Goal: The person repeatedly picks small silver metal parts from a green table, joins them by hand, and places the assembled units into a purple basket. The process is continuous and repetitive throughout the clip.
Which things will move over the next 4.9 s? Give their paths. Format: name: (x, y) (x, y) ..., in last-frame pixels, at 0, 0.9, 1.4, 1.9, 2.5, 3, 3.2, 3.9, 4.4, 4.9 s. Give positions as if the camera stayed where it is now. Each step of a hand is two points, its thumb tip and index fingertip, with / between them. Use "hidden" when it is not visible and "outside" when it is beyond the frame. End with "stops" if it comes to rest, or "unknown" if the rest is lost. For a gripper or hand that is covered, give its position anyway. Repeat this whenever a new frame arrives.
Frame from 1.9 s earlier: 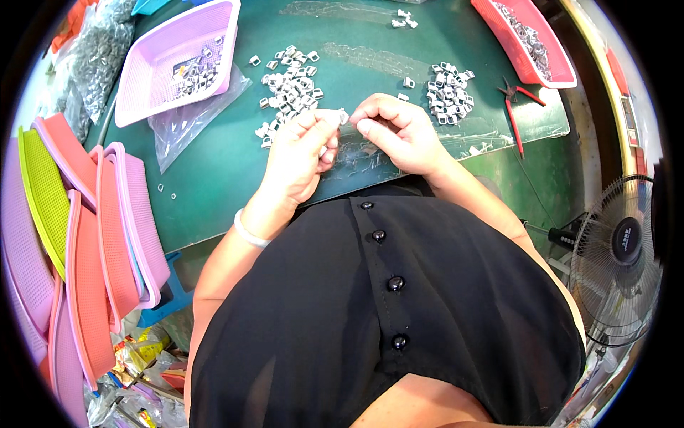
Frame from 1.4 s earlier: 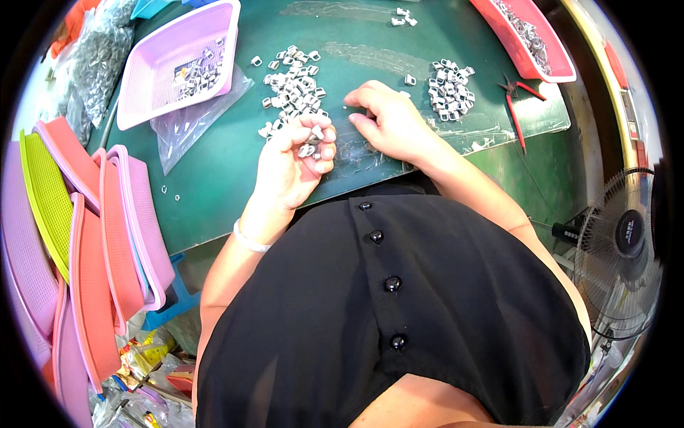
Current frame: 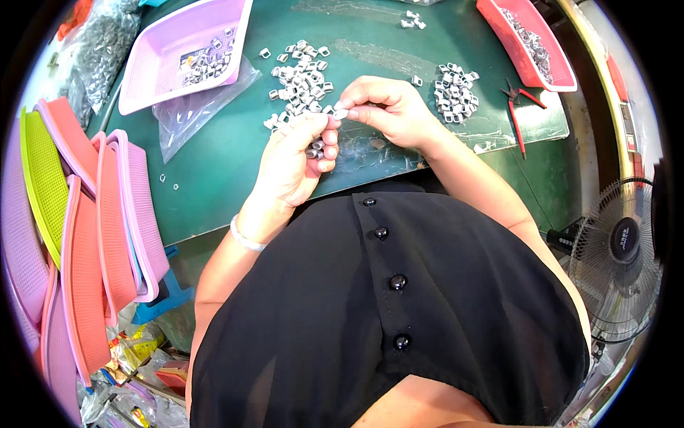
handful of small silver metal parts: (315, 149) (324, 153) (314, 151) (308, 156) (317, 158) (319, 158) (320, 158) (328, 162) (328, 162) (322, 156)
small silver metal buckle: (340, 113) (343, 122) (325, 130) hidden hidden hidden hidden hidden hidden hidden
small silver metal buckle: hidden hidden (329, 111) (332, 114) (338, 128) (340, 130) (342, 129) (351, 127) (351, 128) (351, 133)
left hand: (322, 117)/(333, 123) (333, 122)/(341, 122) (316, 126)/(330, 121) (304, 129)/(317, 132) (322, 128)/(328, 130) unknown
right hand: (351, 114)/(341, 110) (356, 121)/(344, 108) (350, 119)/(341, 105) (337, 117)/(334, 106) (349, 131)/(329, 96) (351, 132)/(335, 95) (355, 130)/(339, 90) (361, 129)/(347, 83) (359, 132)/(345, 86) (358, 138)/(339, 92)

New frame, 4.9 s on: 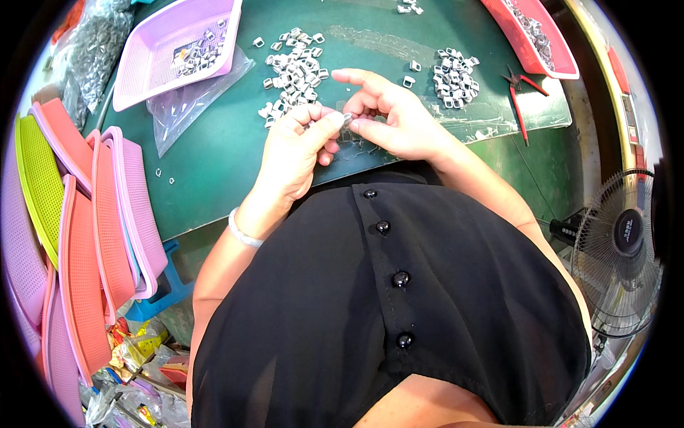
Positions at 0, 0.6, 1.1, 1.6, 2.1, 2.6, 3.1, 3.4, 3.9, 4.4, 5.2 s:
small silver metal buckle: (347, 119) (325, 106) hidden hidden hidden hidden hidden hidden hidden hidden hidden
small silver metal buckle: (319, 121) (319, 121) (319, 121) (319, 121) (319, 121) (320, 135) (330, 130) (331, 132) (328, 130) (322, 130) (307, 142)
left hand: (333, 114)/(335, 118) (311, 101)/(323, 110) (156, 25)/(159, 25) (250, 71)/(250, 61) (304, 119)/(311, 111) (308, 133)/(312, 127) (322, 132)/(333, 128) (323, 137)/(332, 126) (329, 135)/(332, 125) (323, 133)/(330, 132) (306, 133)/(315, 127)
right hand: (356, 125)/(335, 78) (355, 119)/(340, 90) (342, 119)/(335, 93) (331, 120)/(333, 113) (338, 127)/(334, 113) (329, 137)/(319, 123) (335, 132)/(314, 98) (336, 132)/(315, 100) (340, 130)/(317, 93) (337, 134)/(315, 93) (326, 109)/(325, 103)

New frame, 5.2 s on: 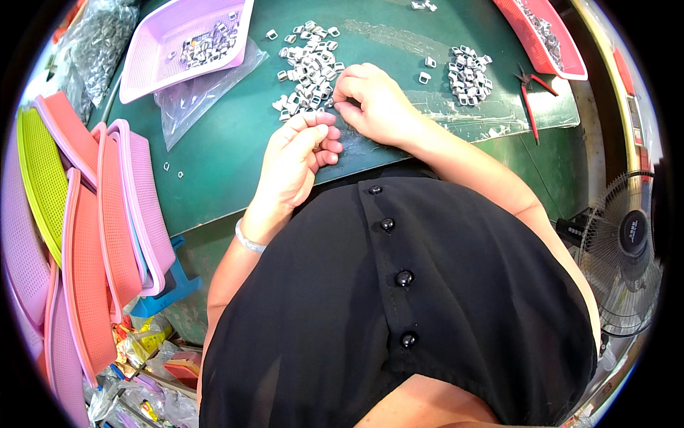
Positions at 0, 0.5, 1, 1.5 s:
small silver metal buckle: (332, 134) (322, 140) (331, 144) (307, 149)
left hand: (322, 127)/(331, 121) (317, 115)/(330, 121) (322, 118)/(340, 123) (308, 126)/(320, 128)
right hand: (341, 104)/(341, 97) (341, 119)/(325, 92) (344, 119)/(326, 91) (400, 86)/(397, 75)

